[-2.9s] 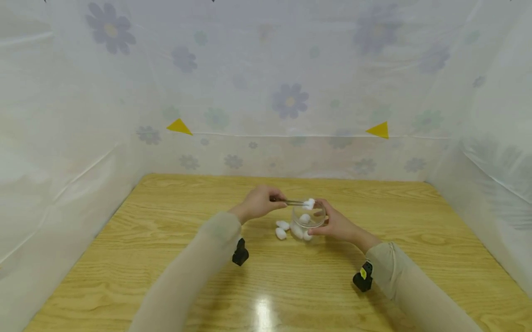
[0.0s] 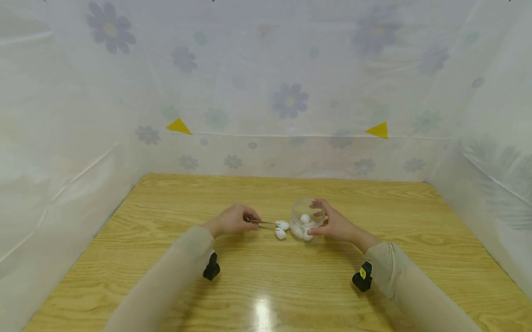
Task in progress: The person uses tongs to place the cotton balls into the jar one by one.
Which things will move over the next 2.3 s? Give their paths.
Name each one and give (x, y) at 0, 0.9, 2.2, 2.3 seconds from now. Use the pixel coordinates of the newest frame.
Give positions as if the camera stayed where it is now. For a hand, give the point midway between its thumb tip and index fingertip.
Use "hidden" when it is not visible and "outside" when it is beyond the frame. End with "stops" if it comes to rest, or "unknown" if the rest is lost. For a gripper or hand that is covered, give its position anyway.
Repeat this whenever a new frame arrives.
white cotton ball: (280, 233) (280, 233) (278, 220) (278, 219)

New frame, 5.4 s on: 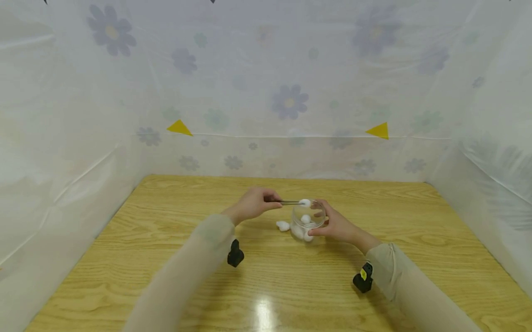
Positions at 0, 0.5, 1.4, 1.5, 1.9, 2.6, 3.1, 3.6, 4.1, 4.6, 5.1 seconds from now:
metal tweezers: (288, 202) (294, 204) (292, 203) (291, 203) (284, 204) (271, 208) (267, 214) (267, 220) (268, 223) (267, 223) (263, 220)
left hand: (285, 206) (292, 207) (290, 206) (289, 206) (282, 207) (272, 211) (267, 216) (267, 222) (267, 226) (267, 226) (262, 223)

